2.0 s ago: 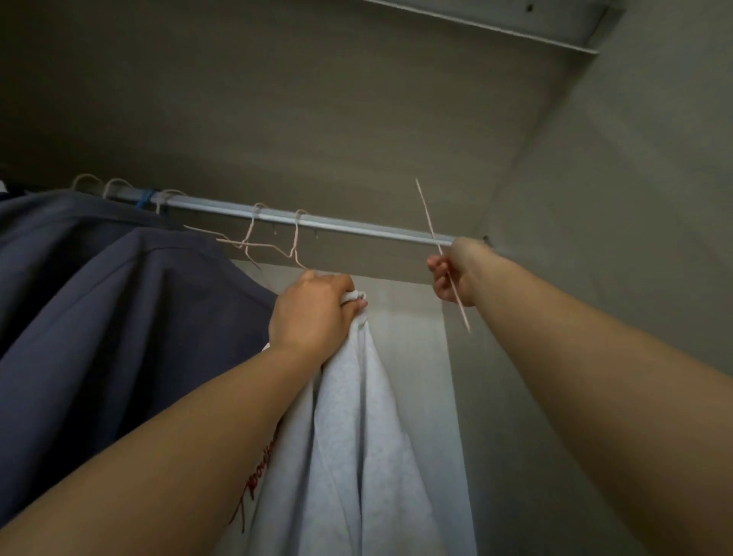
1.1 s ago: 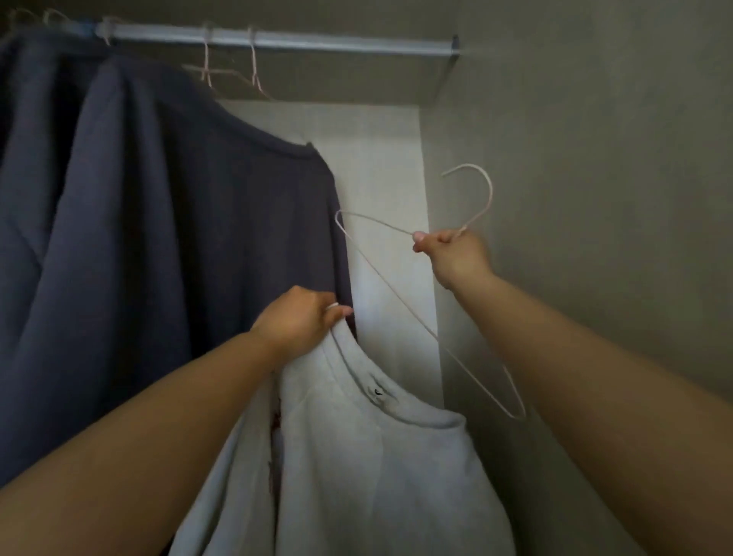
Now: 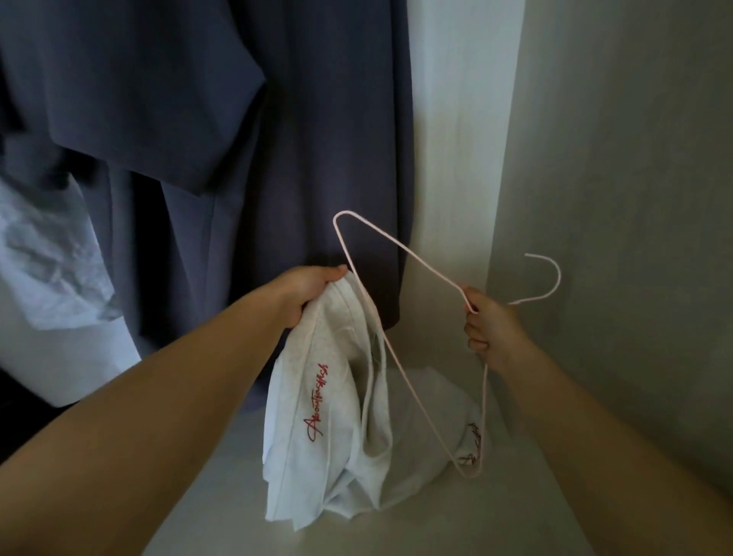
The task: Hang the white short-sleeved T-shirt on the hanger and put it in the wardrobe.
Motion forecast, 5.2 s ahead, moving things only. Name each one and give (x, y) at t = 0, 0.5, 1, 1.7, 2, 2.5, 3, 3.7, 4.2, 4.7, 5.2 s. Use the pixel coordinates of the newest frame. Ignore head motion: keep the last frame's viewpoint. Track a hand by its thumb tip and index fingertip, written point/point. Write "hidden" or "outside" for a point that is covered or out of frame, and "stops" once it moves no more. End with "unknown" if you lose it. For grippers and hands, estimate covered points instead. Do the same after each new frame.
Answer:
white T-shirt with red lettering: (344, 424) (332, 408) (342, 417) (345, 408) (330, 404) (328, 395) (331, 390) (341, 385) (359, 375) (362, 330) (361, 337)
pink wire hanger: (447, 327) (442, 328) (417, 303) (397, 261) (362, 242) (323, 224) (315, 221) (336, 283) (346, 238) (378, 173) (359, 154)
left hand: (350, 271)/(349, 288) (330, 226)/(333, 236) (363, 252)/(362, 265) (382, 257)/(361, 265) (350, 234)/(340, 249) (306, 219)/(303, 233) (292, 222)/(286, 243) (322, 272)/(307, 278) (325, 236)/(320, 263) (306, 148)/(283, 180) (289, 162)/(286, 191)
right hand: (460, 287)/(468, 309) (453, 303)/(455, 318) (406, 256)/(413, 286) (391, 192)/(385, 243) (400, 228)/(404, 240) (371, 357)/(383, 366) (416, 334)/(407, 332) (466, 260)/(459, 261) (361, 223)/(360, 229) (388, 162)/(383, 173) (442, 178)/(433, 191)

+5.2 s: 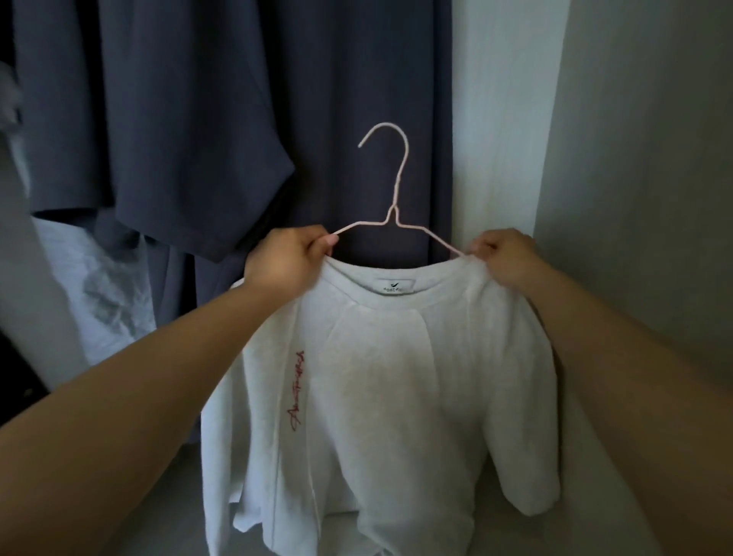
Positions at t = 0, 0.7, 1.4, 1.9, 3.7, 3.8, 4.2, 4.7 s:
white T-shirt with red lettering: (384, 401) (425, 416) (569, 321) (511, 277) (442, 32) (435, 39) (428, 41) (433, 126)
pink wire hanger: (394, 225) (427, 240) (573, 101) (552, 2) hidden outside outside outside
left hand: (331, 231)/(325, 255) (367, 253)/(371, 262) (464, 225)/(447, 202) (617, 191)/(525, 129) outside outside outside (413, 27)/outside
right hand: (472, 249)/(463, 260) (490, 284)/(498, 299) (618, 89)/(633, 99) (552, 31)/(550, 51) unknown

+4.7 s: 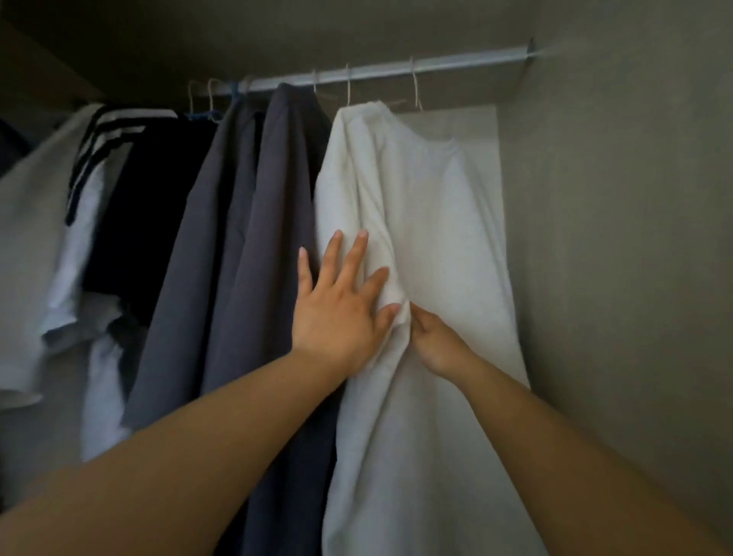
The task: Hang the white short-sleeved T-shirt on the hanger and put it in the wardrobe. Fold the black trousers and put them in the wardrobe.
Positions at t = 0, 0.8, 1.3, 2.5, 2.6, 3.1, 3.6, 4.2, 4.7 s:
white T-shirt with red lettering: (418, 332) (402, 523) (402, 523) hidden hidden hidden hidden hidden hidden
left hand: (401, 296)/(388, 256) outside unknown
right hand: (392, 313)/(395, 303) outside unknown

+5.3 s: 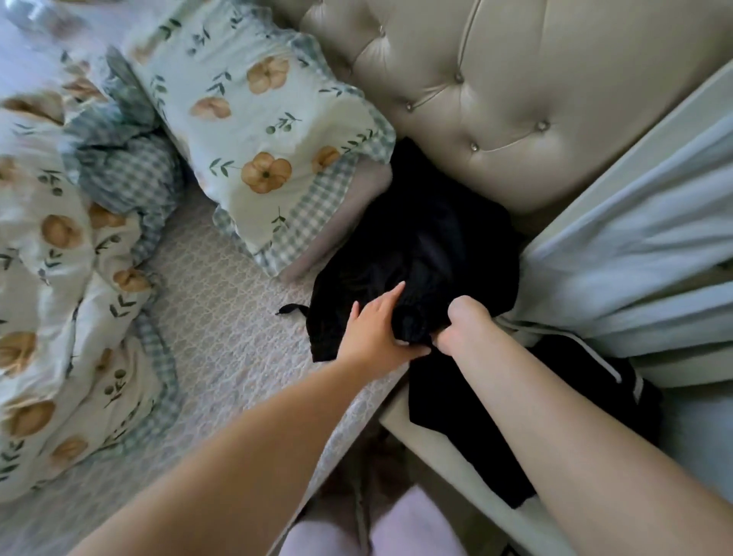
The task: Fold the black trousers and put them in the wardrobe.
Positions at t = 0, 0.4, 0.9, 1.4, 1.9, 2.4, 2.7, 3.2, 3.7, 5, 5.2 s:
black trousers: (412, 264) (427, 266) (432, 248) (475, 209) (492, 240) (507, 260) (483, 241) (501, 214) (542, 136) (517, 216) (497, 239)
left hand: (426, 348)/(407, 283) (402, 273)/(396, 259) (408, 134)/(432, 108) outside (432, 190)/(432, 170) (349, 230)/(362, 220) (240, 78)/(235, 71) outside outside unknown
right hand: (441, 305)/(431, 294) (416, 257)/(439, 225) (712, 101)/(628, 64) outside unknown

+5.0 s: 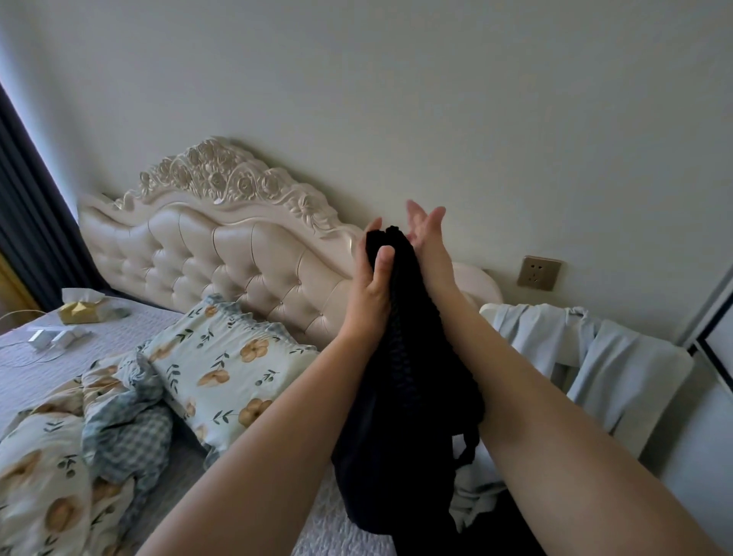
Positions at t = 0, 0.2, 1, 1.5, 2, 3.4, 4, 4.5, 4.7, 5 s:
black trousers: (403, 401) (401, 413) (329, 387) (221, 325) (121, 370) (146, 547) outside outside outside outside
left hand: (399, 234)/(393, 223) (382, 250)/(384, 257) (235, 232)/(266, 245) (86, 146)/(98, 146) outside outside outside outside outside outside
right hand: (436, 201)/(395, 205) (397, 215)/(397, 197) (357, 301)/(351, 289) (225, 132)/(217, 138) (138, 107)/(141, 127) (244, 549)/(249, 544) outside outside outside outside

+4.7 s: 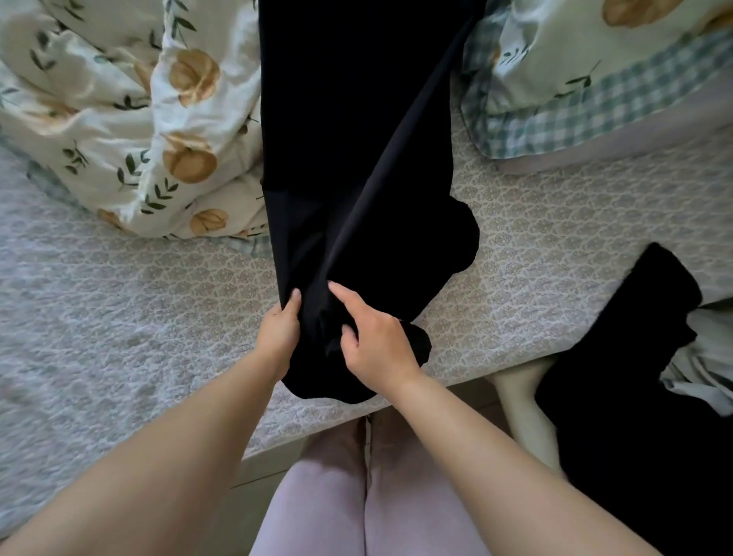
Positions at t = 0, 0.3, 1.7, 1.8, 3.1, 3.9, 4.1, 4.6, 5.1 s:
black trousers: (361, 178) (361, 189) (372, 182) (367, 191) (373, 222) (363, 226) (361, 234) (369, 234) (368, 247)
left hand: (302, 290)/(312, 294) (326, 298)/(324, 291) (339, 262)/(311, 258) (340, 301)/(320, 295) (360, 352)/(335, 287) (299, 372)/(293, 337) (318, 352)/(323, 346) (311, 381)/(320, 360) (303, 405)/(307, 400)
right hand: (344, 322)/(329, 276) (417, 295)/(422, 278) (454, 272)/(456, 263) (457, 303)/(466, 296) (443, 318)/(471, 303) (441, 386)/(425, 362) (445, 375)/(427, 347) (434, 394)/(432, 371) (435, 416)/(429, 373)

